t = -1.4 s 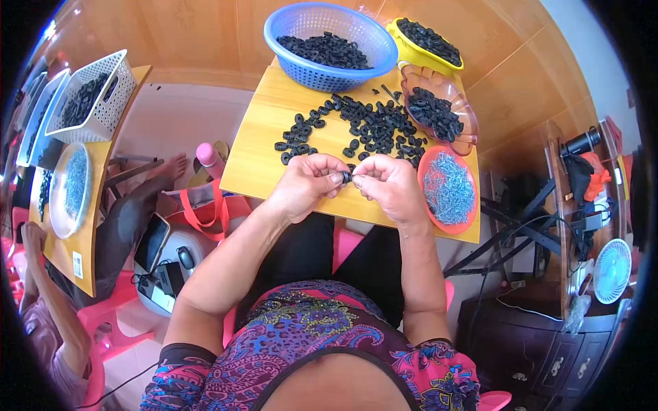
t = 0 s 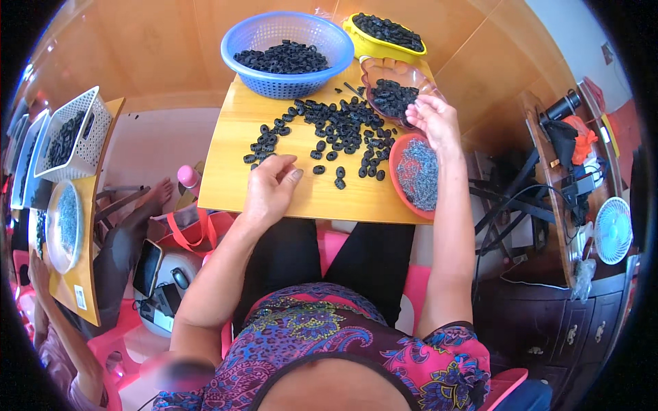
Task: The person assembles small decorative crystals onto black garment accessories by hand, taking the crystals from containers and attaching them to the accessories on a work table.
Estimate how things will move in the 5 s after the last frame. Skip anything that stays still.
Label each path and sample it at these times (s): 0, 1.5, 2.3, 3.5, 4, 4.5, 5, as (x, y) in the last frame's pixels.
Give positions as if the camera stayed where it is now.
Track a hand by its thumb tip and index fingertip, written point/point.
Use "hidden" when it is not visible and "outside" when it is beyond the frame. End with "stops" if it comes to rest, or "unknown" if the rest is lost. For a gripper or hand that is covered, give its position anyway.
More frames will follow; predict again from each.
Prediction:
black oval plastic accessory: hidden (287, 151) (311, 175) (304, 169) (301, 167) (304, 176) (308, 177)
left hand: (299, 174)/(295, 161) (284, 153)/(285, 148) (306, 181)/(309, 166) (298, 173)/(300, 162) (296, 169)/(297, 159) (305, 175)/(306, 170) (308, 178)/(310, 174)
right hand: (419, 102)/(416, 99) (428, 167)/(424, 161) (326, 177)/(324, 171) (312, 132)/(311, 133) (323, 172)/(319, 166) (313, 179)/(316, 178) (315, 177)/(316, 173)

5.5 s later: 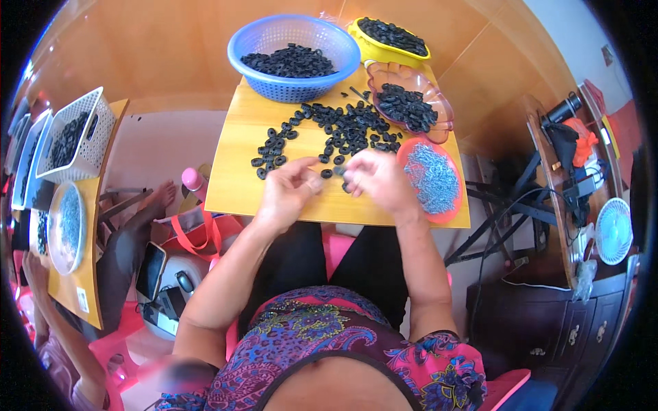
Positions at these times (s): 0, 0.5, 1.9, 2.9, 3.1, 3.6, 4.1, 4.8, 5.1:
black oval plastic accessory: hidden hidden (299, 166) (311, 170) (312, 174) (324, 186) (332, 205) (319, 182) (312, 172)
small black plastic insert: hidden hidden hidden hidden hidden hidden hidden (303, 132) (331, 168)
tiny silvery-blue piece: hidden hidden hidden hidden (345, 174) (327, 185) hidden hidden hidden
left hand: (320, 180)/(320, 167) (266, 156)/(265, 149) (295, 161)/(301, 160) (305, 165)/(310, 164) (312, 176)/(314, 167) (327, 189)/(328, 183) (331, 212)/(331, 209) (320, 189)/(323, 186) (316, 177)/(320, 169)
right hand: (349, 176)/(348, 173) (428, 171)/(425, 162) (425, 179)/(422, 171) (411, 171)/(412, 169) (352, 175)/(352, 174) (330, 184)/(336, 185) (305, 140)/(300, 135) (303, 138)/(305, 132) (335, 172)/(334, 163)

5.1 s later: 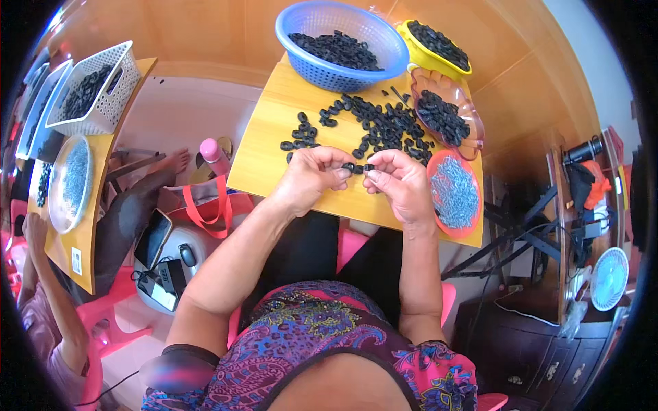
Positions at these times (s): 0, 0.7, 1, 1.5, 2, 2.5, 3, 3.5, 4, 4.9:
black oval plastic accessory: (347, 167) (353, 186) (353, 192) (360, 198) hidden hidden hidden hidden hidden hidden
black oval plastic accessory: hidden (330, 166) (330, 166) (330, 166) (330, 166) (330, 166) (340, 158) (388, 162) (397, 176) (389, 183)
small black plastic insert: (368, 167) (360, 186) hidden hidden hidden hidden hidden hidden hidden hidden
left hand: (351, 174)/(355, 166) (352, 189)/(356, 185) (353, 194)/(357, 190) (356, 198)/(357, 196) (347, 179)/(344, 160) (284, 132)/(283, 121) (315, 159)/(314, 144) (325, 153)/(331, 144) (338, 167)/(340, 159) (347, 177)/(350, 173)
right hand: (372, 172)/(372, 163) (363, 188)/(364, 186) (364, 194)/(365, 191) (367, 200)/(370, 201) (431, 155)/(426, 156) (460, 200)/(456, 186) (451, 210)/(448, 197) (452, 207)/(452, 196) (461, 197)/(460, 192) (457, 195)/(456, 191)

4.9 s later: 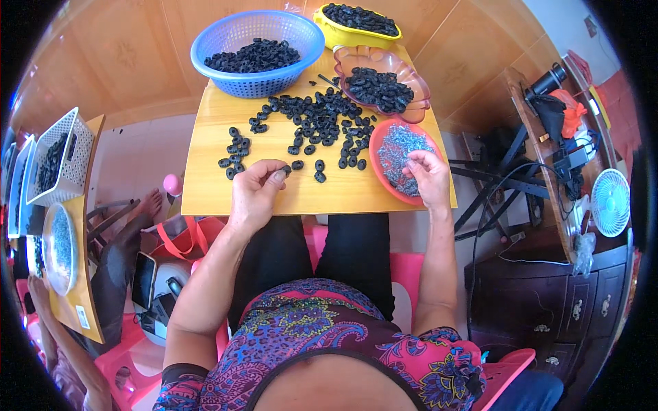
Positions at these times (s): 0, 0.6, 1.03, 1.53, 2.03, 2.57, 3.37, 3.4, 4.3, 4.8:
black oval plastic accessory: (286, 171) (284, 171) (284, 173) (280, 174) (270, 177) (240, 160) (236, 161) (236, 161) (242, 159) (252, 163)
tiny silvery-blue piece: hidden hidden hidden (408, 155) (297, 169) (287, 169) hidden hidden hidden hidden
left hand: (283, 175)/(287, 171) (284, 173)/(287, 168) (284, 173)/(288, 169) (284, 174)/(289, 169) (289, 174)/(297, 168) (268, 161)/(272, 160) (269, 164)/(269, 160) (269, 164)/(269, 161) (270, 166)/(271, 162) (279, 170)/(279, 166)
right hand: (410, 160)/(408, 157) (393, 175)/(389, 168) (393, 173)/(388, 167) (412, 157)/(410, 155) (305, 167)/(303, 165) (297, 167)/(296, 162) (277, 130)/(272, 123) (271, 126)/(266, 119) (276, 118)/(268, 113) (275, 123)/(270, 112)

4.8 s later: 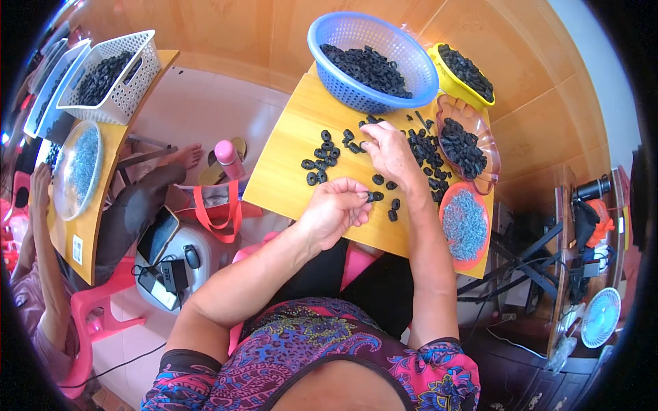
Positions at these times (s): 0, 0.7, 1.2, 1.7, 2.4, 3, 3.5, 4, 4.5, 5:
black oval plastic accessory: (369, 196) (372, 204) (371, 205) (364, 194) (378, 211) (379, 213) (375, 214) (378, 217) (382, 210) hidden
left hand: (364, 197)/(366, 193) (367, 205)/(369, 201) (366, 204)/(367, 200) (359, 193)/(360, 190) (371, 207)/(379, 202) (375, 212)/(381, 205) (376, 214)/(379, 208) (376, 216)/(380, 213) (378, 215)/(381, 201) (331, 182)/(331, 170)
right hand: (368, 144)/(367, 131) (410, 166)/(409, 159) (386, 165)/(382, 160) (381, 145)/(379, 144) (400, 221)/(396, 213) (390, 220)/(389, 217) (383, 221)/(383, 217) (383, 224)/(385, 210) (392, 215)/(391, 207) (474, 175)/(473, 172)

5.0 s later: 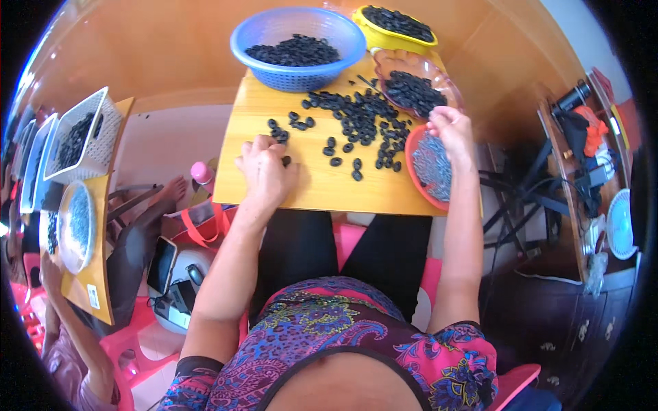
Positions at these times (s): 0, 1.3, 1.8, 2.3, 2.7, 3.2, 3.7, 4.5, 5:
black oval plastic accessory: (286, 161) (317, 159) (320, 162) (317, 159) (322, 161) (336, 179) (326, 166) stops
small black plastic insert: hidden hidden hidden hidden hidden hidden hidden (361, 138) (366, 161)
tiny silvery-blue piece: hidden (439, 159) (378, 161) (362, 155) (333, 163) hidden hidden hidden hidden
left hand: (290, 163)/(286, 152) (315, 160)/(317, 154) (321, 163)/(320, 157) (315, 161)/(316, 155) (317, 163)/(323, 157) (334, 178)/(338, 173) (324, 168)/(327, 165) (316, 161)/(322, 158) (320, 165)/(324, 160)
right hand: (433, 113)/(432, 111) (443, 163)/(441, 158) (382, 164)/(382, 157) (375, 159)/(368, 154) (343, 170)/(340, 165) (346, 181)/(347, 180) (372, 126)/(368, 122) (371, 138)/(362, 133) (373, 162)/(364, 154)

